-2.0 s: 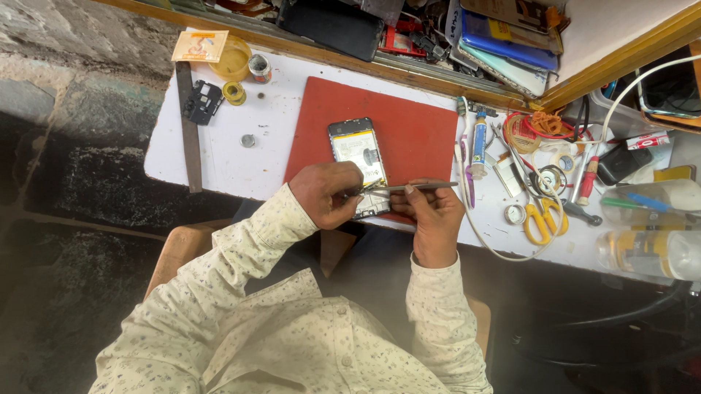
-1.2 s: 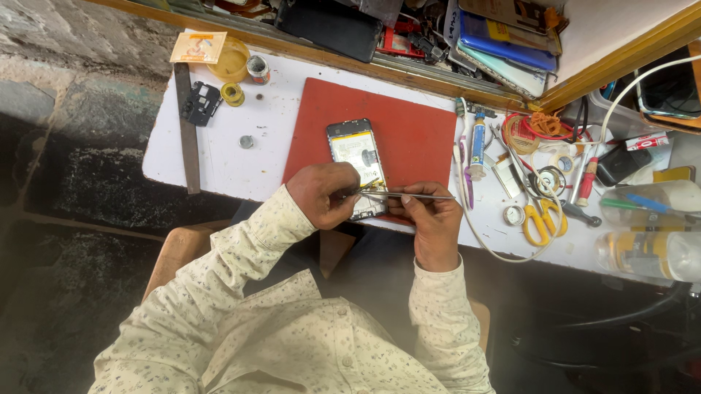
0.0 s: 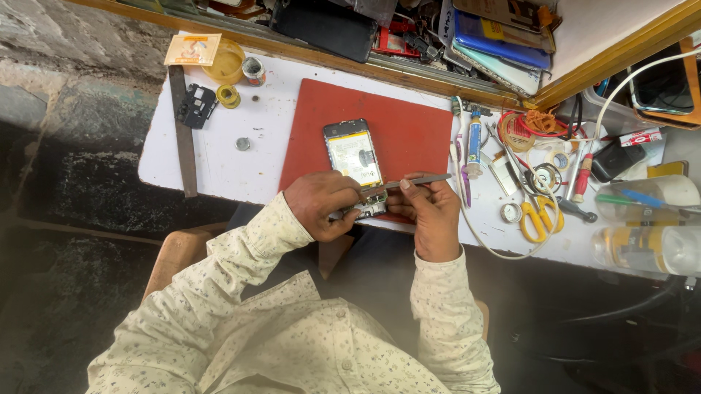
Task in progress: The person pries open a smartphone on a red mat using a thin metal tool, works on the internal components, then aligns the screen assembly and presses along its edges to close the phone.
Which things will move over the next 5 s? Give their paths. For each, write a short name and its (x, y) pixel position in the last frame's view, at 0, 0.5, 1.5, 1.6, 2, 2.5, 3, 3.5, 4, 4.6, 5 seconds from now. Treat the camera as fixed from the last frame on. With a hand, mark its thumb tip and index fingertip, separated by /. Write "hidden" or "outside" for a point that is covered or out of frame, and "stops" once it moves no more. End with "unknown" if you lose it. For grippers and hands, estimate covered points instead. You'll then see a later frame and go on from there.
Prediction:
opened smartphone with exposed battery: (355, 169) (360, 169) (360, 169) (360, 169) (360, 169) (361, 170) (362, 171) (368, 174) (361, 176) (374, 154) (399, 123)
thin metal tweezers: (406, 183) (407, 177) (437, 198) (435, 192) (423, 183) (426, 189) (469, 184) (453, 156) (451, 164) (451, 164) hidden
left hand: (352, 213)/(351, 204) (356, 216)/(357, 204) (353, 218)/(354, 212) (353, 218)/(355, 212) (353, 220)/(355, 213) (366, 226)/(364, 207) (366, 221)/(362, 195) (341, 191)/(390, 154) (335, 196)/(390, 148) (365, 183)/(377, 113) (410, 161)/(371, 89)
right hand: (406, 183)/(407, 176) (412, 178)/(412, 172) (439, 200)/(443, 194) (436, 192)/(441, 187) (426, 182)/(428, 178) (430, 190)/(433, 184) (466, 180)/(476, 161) (450, 168)/(459, 158) (387, 213)/(405, 198) (397, 168)/(419, 140) (426, 134)/(444, 104)

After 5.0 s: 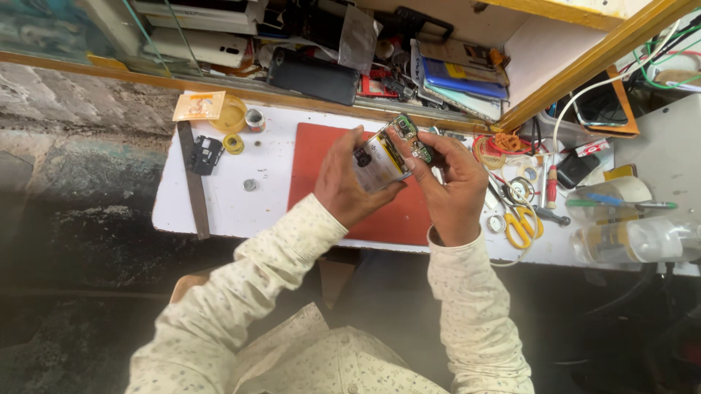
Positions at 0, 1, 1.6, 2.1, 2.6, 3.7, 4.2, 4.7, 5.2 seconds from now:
left hand: (398, 187)/(359, 129) (371, 147)/(368, 144) (370, 149)/(366, 147) (360, 142)/(363, 143) (364, 140)/(364, 140) (370, 148)/(364, 145) (371, 147)/(365, 146) (375, 149)/(370, 143) (370, 152)/(375, 145)
right hand: (410, 162)/(422, 136) (406, 161)/(408, 138) (405, 161)/(407, 138) (406, 160)/(408, 137) (405, 161)/(407, 138) (404, 161)/(406, 138) (400, 158)/(406, 132) (371, 147)/(395, 122) (383, 149)/(405, 128)

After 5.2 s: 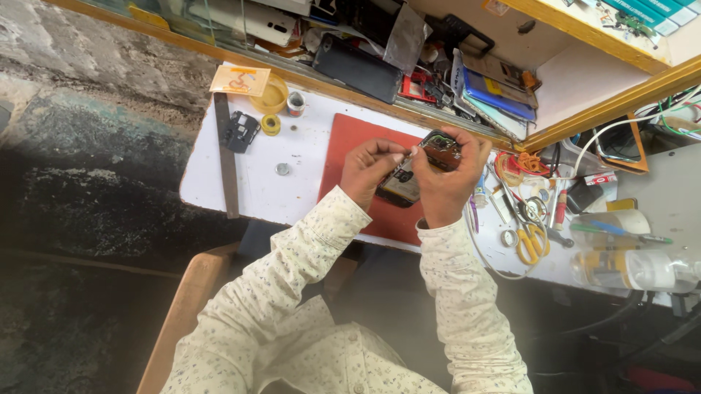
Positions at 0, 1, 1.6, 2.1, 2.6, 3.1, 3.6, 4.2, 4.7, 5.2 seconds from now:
opened smartphone with exposed battery: (417, 169) (450, 179) (448, 180) (446, 179) (432, 179) (421, 173) (416, 177) stops
left hand: (404, 149)/(409, 143) (444, 186)/(443, 177) (436, 177)/(438, 177) (439, 188)/(438, 178) (419, 180)/(423, 170) (415, 173)/(419, 152) (414, 144)/(420, 143) (414, 149)/(413, 145) (416, 164)/(418, 152) (415, 172)/(419, 159)
right hand: (416, 148)/(443, 131) (460, 171)/(486, 153) (451, 174)/(480, 156) (456, 173)/(483, 155) (473, 170)/(482, 149) (451, 170)/(463, 157) (441, 177)/(454, 161) (446, 175)/(455, 163) (444, 176)/(454, 162) (433, 173)/(440, 165)

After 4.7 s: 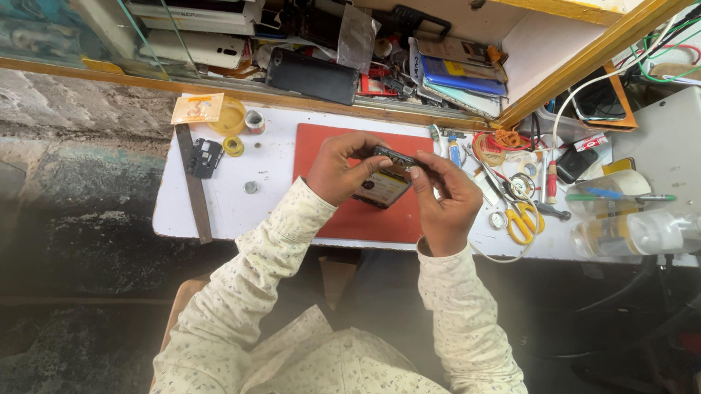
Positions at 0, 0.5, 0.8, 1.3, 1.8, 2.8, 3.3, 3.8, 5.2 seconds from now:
left hand: (387, 162)/(387, 150) (386, 170)/(389, 157) (385, 171)/(389, 159) (391, 169)/(391, 160) (396, 169)/(394, 160) (385, 135)/(391, 123) (376, 133)/(379, 123) (376, 135)/(378, 126) (374, 138)/(376, 129)
right hand: (415, 170)/(422, 154) (401, 169)/(406, 160) (401, 168)/(407, 162) (398, 175)/(406, 157) (402, 182)/(404, 158) (412, 149)/(415, 130) (393, 156)/(403, 129) (393, 156)/(405, 129) (374, 158)/(403, 122)

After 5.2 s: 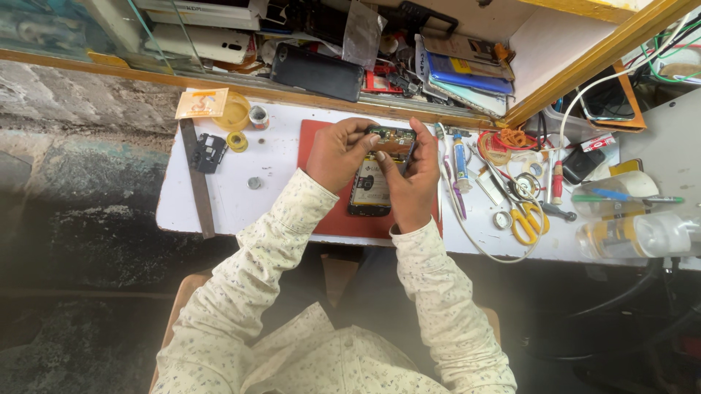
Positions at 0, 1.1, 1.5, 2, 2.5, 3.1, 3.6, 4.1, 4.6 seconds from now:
opened smartphone with exposed battery: (380, 172) (380, 171) (382, 175) (383, 177) (381, 176) (367, 168) (374, 193) (380, 194) (369, 178)
left hand: (380, 135)/(382, 126) (382, 137)/(385, 121) (385, 159)/(386, 144) (384, 164)/(387, 153) (382, 163)/(385, 152) (358, 152)/(349, 144) (348, 207)/(324, 192) (359, 184)/(352, 158) (381, 193)/(368, 174)
right hand: (380, 155)/(410, 119) (392, 155)/(409, 119) (411, 169)/(421, 127) (399, 164)/(416, 134) (395, 161)/(410, 134) (376, 206)/(379, 168) (400, 214)/(383, 193) (394, 208)/(386, 196) (351, 215)/(362, 194)

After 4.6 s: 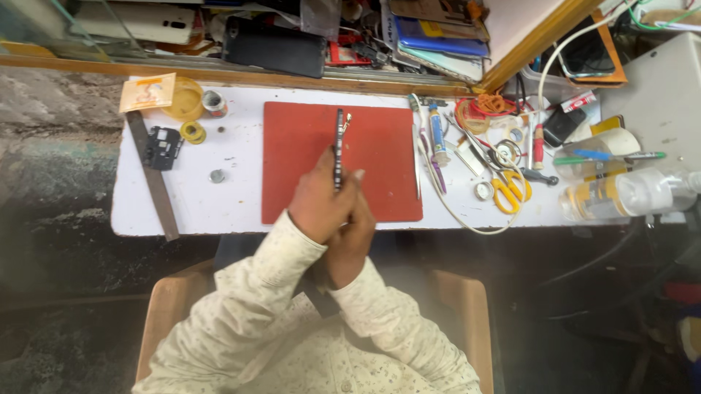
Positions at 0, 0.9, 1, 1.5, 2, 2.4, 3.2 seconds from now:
opened smartphone with exposed battery: (341, 159) (332, 156) (333, 159) (332, 168) (329, 166) (319, 168) (320, 169)
left hand: (355, 173)/(341, 154) (325, 163)/(321, 162) (327, 164)/(323, 164) (319, 168)/(328, 157) (351, 165)/(349, 154) (334, 158)/(338, 151) (319, 163)/(325, 150)
right hand: (324, 199)/(335, 176) (397, 195)/(401, 180) (394, 189)/(399, 171) (368, 160)/(368, 143) (360, 165)/(360, 150) (355, 176)/(355, 159) (350, 177)/(354, 156)

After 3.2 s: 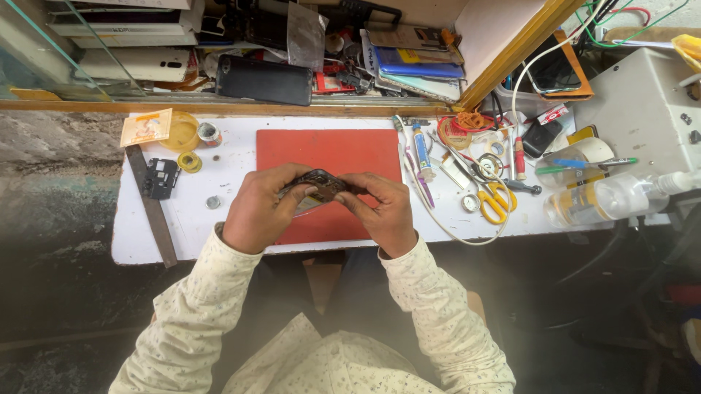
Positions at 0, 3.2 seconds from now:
opened smartphone with exposed battery: (309, 192) (250, 243)
left hand: (308, 186)/(313, 173) (233, 246)/(239, 231)

